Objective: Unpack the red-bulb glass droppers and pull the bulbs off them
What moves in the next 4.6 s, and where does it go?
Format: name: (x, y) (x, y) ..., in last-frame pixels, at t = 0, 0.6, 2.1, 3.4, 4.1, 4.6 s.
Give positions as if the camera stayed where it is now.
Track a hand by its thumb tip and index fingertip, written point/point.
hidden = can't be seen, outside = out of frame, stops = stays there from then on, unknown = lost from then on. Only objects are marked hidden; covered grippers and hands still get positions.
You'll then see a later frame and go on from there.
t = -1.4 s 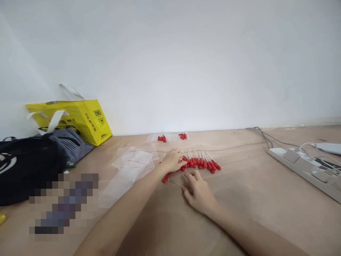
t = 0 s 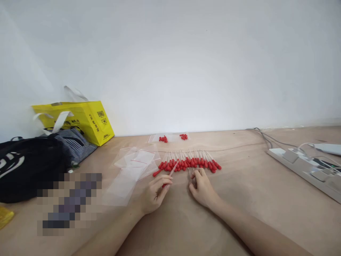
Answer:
red rubber dropper bulb: (166, 182) hidden (183, 187) (162, 175) (163, 177) (163, 177)
clear glass dropper tube: (174, 169) (181, 179) (190, 187) (197, 178) (195, 182) (194, 181)
left hand: (167, 186)/(173, 186) (167, 187)/(173, 191) (183, 187)/(186, 189) (164, 176)/(161, 172) (197, 165)/(194, 163) (181, 160)/(182, 156)
right hand: (194, 184)/(192, 180) (194, 179)/(192, 173) (192, 185)/(189, 187) (202, 176)/(195, 173) (199, 175)/(195, 173) (201, 175)/(197, 173)

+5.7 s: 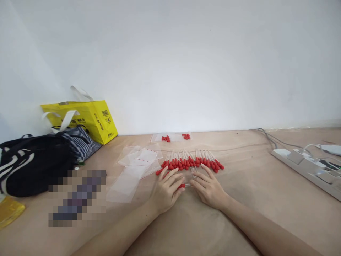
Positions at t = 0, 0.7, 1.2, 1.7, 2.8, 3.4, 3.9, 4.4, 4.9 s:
red rubber dropper bulb: (182, 186) (181, 186) (183, 189) (172, 185) (160, 171) hidden hidden hidden hidden
clear glass dropper tube: (189, 185) (187, 186) (188, 189) (192, 183) (198, 176) (198, 179) stops
red rubber dropper bulb: hidden hidden hidden hidden hidden hidden (171, 178) (183, 185) (185, 186)
clear glass dropper tube: hidden hidden hidden hidden hidden hidden (181, 168) (192, 185) (191, 187)
left hand: (182, 188)/(186, 181) (183, 186)/(185, 185) (182, 188)/(182, 189) (173, 184)/(178, 184) (164, 170)/(164, 167) (170, 165)/(166, 169) (169, 182)/(168, 186) (180, 188)/(183, 184) (183, 186)/(186, 187)
right hand: (197, 185)/(189, 186) (192, 186)/(187, 188) (195, 188)/(189, 191) (197, 184)/(192, 183) (202, 177)/(197, 170) (203, 175)/(199, 171) (200, 178)/(196, 168) (197, 184)/(186, 181) (193, 185)/(188, 187)

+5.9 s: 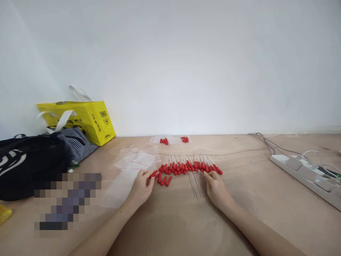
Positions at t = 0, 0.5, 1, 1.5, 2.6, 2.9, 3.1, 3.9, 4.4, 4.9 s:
clear glass dropper tube: (201, 178) (199, 183) (200, 185) (200, 185) hidden hidden hidden hidden hidden hidden
red rubber dropper bulb: hidden hidden hidden hidden (182, 192) (182, 192) (182, 193) (181, 199) (181, 198) (179, 197)
clear glass dropper tube: hidden hidden hidden hidden (188, 191) (187, 193) (187, 194) (187, 199) (186, 198) (185, 197)
left hand: (153, 177)/(157, 171) (158, 179)/(155, 178) (164, 169)/(161, 171) (163, 166)/(161, 172) (182, 194)/(187, 188) (180, 193)/(186, 188) (180, 193)/(185, 191) (178, 196)/(180, 200) (177, 196)/(181, 199) (177, 196)/(180, 198)
right hand: (208, 181)/(199, 171) (203, 180)/(197, 176) (206, 177)/(201, 175) (208, 176)/(203, 175) (194, 193)/(185, 191) (189, 192)/(183, 190) (191, 192)/(186, 195) (190, 197)/(188, 200) stops

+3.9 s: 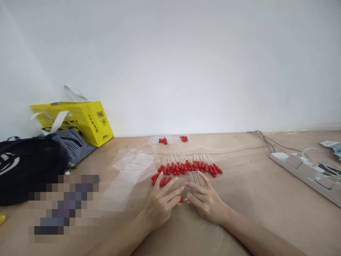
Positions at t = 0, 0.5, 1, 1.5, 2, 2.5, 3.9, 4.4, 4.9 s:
red rubber dropper bulb: (181, 201) (180, 200) (179, 199) (179, 199) (149, 174) (150, 181) stops
clear glass dropper tube: (186, 201) (186, 199) (185, 198) (185, 198) (200, 179) (200, 183) hidden hidden hidden
left hand: (178, 198)/(180, 202) (176, 198)/(180, 201) (177, 197)/(180, 199) (177, 197)/(180, 199) (152, 173)/(154, 170) (150, 174)/(149, 173) (173, 192)/(172, 194) (180, 191)/(184, 184) (178, 191)/(184, 190)
right hand: (190, 198)/(188, 201) (190, 198)/(188, 200) (190, 197)/(188, 198) (191, 198)/(188, 200) (206, 179)/(197, 171) (204, 181)/(198, 173) (193, 190)/(186, 183) (193, 190)/(187, 190) (192, 192)/(186, 192)

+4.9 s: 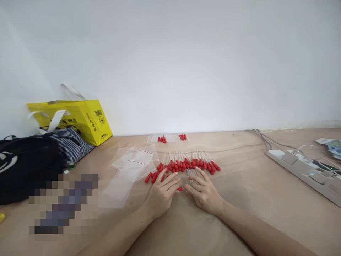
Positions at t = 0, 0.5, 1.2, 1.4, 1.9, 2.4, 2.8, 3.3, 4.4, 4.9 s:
red rubber dropper bulb: (180, 189) (174, 187) (150, 171) (147, 171) (153, 179) hidden hidden hidden hidden hidden
clear glass dropper tube: (185, 189) (186, 187) (200, 177) (200, 178) (199, 180) (202, 182) (202, 182) hidden hidden hidden
red rubber dropper bulb: hidden hidden hidden hidden hidden hidden hidden (168, 176) (182, 187) (184, 191)
clear glass dropper tube: hidden hidden hidden hidden hidden hidden hidden (178, 166) (188, 187) (189, 191)
left hand: (177, 188)/(182, 187) (168, 187)/(176, 189) (148, 172)/(149, 169) (148, 172)/(147, 172) (161, 178)/(159, 178) (171, 164)/(166, 168) (173, 160)/(169, 162) (167, 176)/(168, 178) (182, 186)/(186, 183) (179, 188)/(185, 191)
right hand: (190, 189)/(185, 189) (194, 188)/(189, 189) (208, 180)/(199, 170) (207, 180)/(198, 173) (200, 178)/(195, 176) (207, 172)/(205, 178) (206, 173)/(208, 182) (204, 180)/(199, 170) (192, 187)/(184, 185) (192, 189)/(188, 191)

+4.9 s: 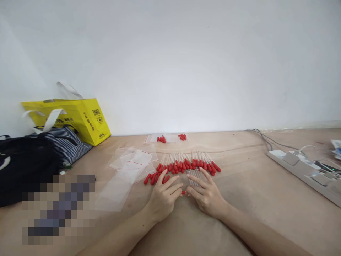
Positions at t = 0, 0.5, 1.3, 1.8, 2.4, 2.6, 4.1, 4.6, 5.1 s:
red rubber dropper bulb: (183, 193) (182, 193) (144, 172) (145, 178) stops
clear glass dropper tube: (188, 193) (187, 194) (198, 178) (197, 181) hidden hidden hidden hidden hidden
red-bulb glass dropper: hidden hidden hidden hidden hidden hidden (184, 186) (185, 189) (186, 193)
left hand: (178, 190)/(184, 193) (175, 190)/(182, 193) (145, 173)/(147, 169) (146, 172)/(145, 174) (178, 171)/(176, 162) (180, 169)/(180, 163) (180, 191)/(183, 182) (181, 189)/(185, 189) (176, 192)/(185, 194)
right hand: (192, 191)/(187, 193) (194, 191)/(189, 194) (202, 178)/(192, 172) (194, 181)/(191, 180) (202, 176)/(198, 178) (202, 176)/(198, 177) (194, 187)/(185, 182) (192, 188)/(185, 187) (192, 192)/(188, 192)

